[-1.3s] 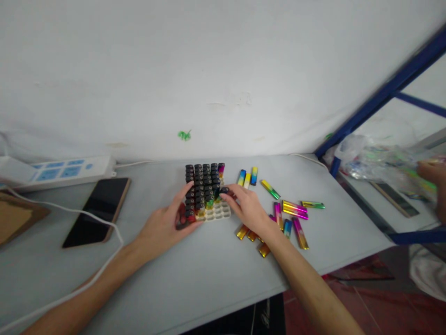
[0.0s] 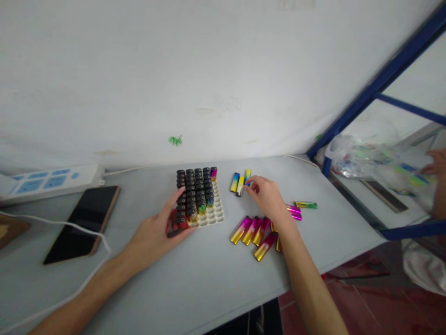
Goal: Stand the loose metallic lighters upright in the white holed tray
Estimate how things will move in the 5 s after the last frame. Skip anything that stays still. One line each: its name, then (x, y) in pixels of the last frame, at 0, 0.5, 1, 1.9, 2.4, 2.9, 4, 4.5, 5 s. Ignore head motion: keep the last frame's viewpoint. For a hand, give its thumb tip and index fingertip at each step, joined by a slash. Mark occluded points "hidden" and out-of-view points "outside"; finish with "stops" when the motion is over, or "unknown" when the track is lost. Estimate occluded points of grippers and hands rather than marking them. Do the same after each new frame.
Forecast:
pink-gold metallic lighter: (265, 246) (265, 246) (259, 247) (252, 189) (231, 175) (229, 178) (234, 184) (230, 178) (223, 175)
right hand: (246, 187)/(245, 185) (252, 181)/(250, 178) (247, 248)/(252, 217) (242, 195)/(246, 179) (227, 172)/(230, 161) (223, 172)/(228, 189) (223, 178)/(232, 193) (221, 175)/(226, 185) (221, 174)/(223, 184)

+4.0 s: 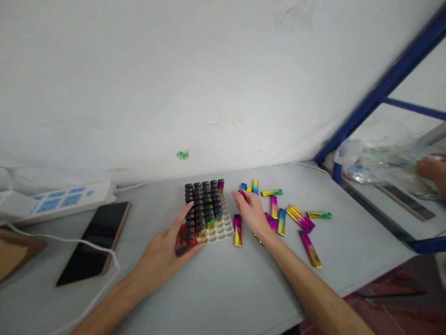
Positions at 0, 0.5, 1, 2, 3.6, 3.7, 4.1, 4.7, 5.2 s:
pink-gold metallic lighter: (243, 196) (239, 191) (231, 188) (222, 188) stops
pink-gold metallic lighter: (238, 231) (238, 231) (238, 231) (238, 231) hidden (246, 194) (245, 202) (239, 198) (224, 194)
right hand: (231, 190)/(240, 205) (229, 187)/(234, 197) (229, 186)/(231, 196) (221, 191)/(226, 191) unknown

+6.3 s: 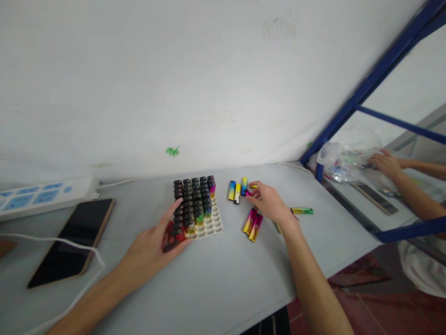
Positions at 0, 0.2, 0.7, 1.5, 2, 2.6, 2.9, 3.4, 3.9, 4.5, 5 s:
pink-gold metallic lighter: (252, 194) (244, 192) (239, 187) (235, 197) (229, 190) (217, 194) (214, 194) stops
pink-gold metallic lighter: (256, 227) (256, 227) (256, 227) (256, 227) (256, 227) (256, 227) (256, 227) (256, 227) (256, 226) (231, 185) (237, 197)
right hand: (249, 197)/(247, 187) (239, 197)/(240, 196) (230, 184)/(232, 197) (224, 193)/(234, 205) (224, 189)/(226, 199) (217, 194)/(216, 197) (212, 196)/(213, 196) (262, 181)/(262, 185) (253, 219)/(254, 210) (228, 178)/(227, 185) (228, 193)/(236, 207)

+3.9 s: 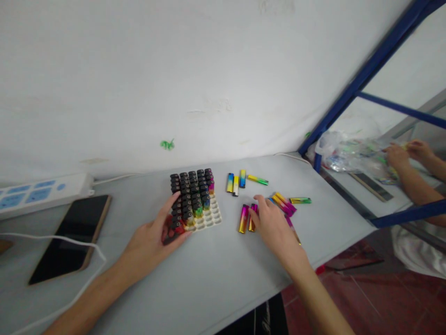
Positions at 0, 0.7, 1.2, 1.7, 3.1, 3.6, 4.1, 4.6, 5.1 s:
pink-gold metallic lighter: (254, 217) (227, 177) (234, 189) (229, 183) (212, 190) stops
pink-gold metallic lighter: (243, 219) (243, 219) (243, 219) (243, 219) (243, 219) (246, 202) (239, 190) (235, 195) (230, 188)
right hand: (251, 210)/(252, 202) (224, 170)/(225, 178) (225, 186)/(234, 199) (223, 183)/(225, 187) (232, 185)/(230, 187) (242, 203)/(244, 209) (230, 182)/(239, 199) (226, 192)/(234, 205) (224, 189)/(224, 195)

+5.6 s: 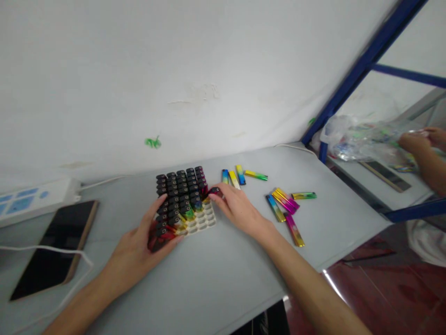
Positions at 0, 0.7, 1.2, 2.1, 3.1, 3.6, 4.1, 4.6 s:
yellow-silver metallic lighter: (234, 180) (234, 180) (234, 180) (234, 180) (238, 176) (232, 191) (219, 206) (224, 205)
left hand: (179, 232)/(161, 196) (179, 234)/(164, 196) (180, 234)/(165, 195) (184, 233)/(162, 194) (180, 237)/(164, 195) (179, 238)/(171, 199) stops
right hand: (209, 196)/(211, 198) (209, 203)/(211, 205) (212, 204)/(211, 202) (212, 212)/(201, 198) (240, 180)/(240, 176) (230, 177)/(227, 175) (212, 186)/(225, 215) (219, 190)/(228, 210)

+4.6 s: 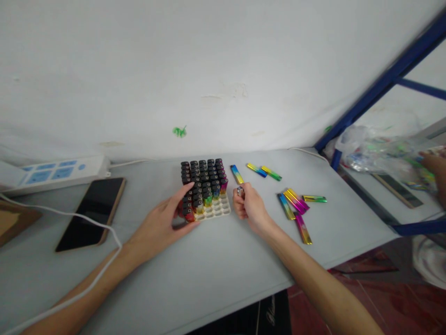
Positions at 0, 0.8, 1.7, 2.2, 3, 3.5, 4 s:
yellow-silver metallic lighter: (240, 195) (212, 209) (201, 214) stops
blue-gold metallic lighter: (237, 175) (237, 175) (237, 175) (237, 175) (237, 175) (235, 184) (238, 193)
blue-gold metallic lighter: (256, 170) (256, 170) (256, 170) (256, 170) (244, 165) (244, 176) (251, 185)
green-gold metallic lighter: (271, 173) (271, 173) (271, 173) (271, 173) (263, 168) (263, 176) (262, 188)
blue-gold metallic lighter: (286, 207) (286, 207) (286, 207) (284, 201) hidden hidden (256, 214)
pink-gold metallic lighter: (303, 229) (303, 229) (303, 229) (292, 212) (276, 189) (283, 201) (292, 211)
right hand: (237, 181)/(244, 200) (211, 203)/(215, 208) (207, 212)/(220, 217) (284, 202)/(292, 187) (232, 183)/(235, 168) (243, 192)/(240, 184) (246, 195)/(246, 193)

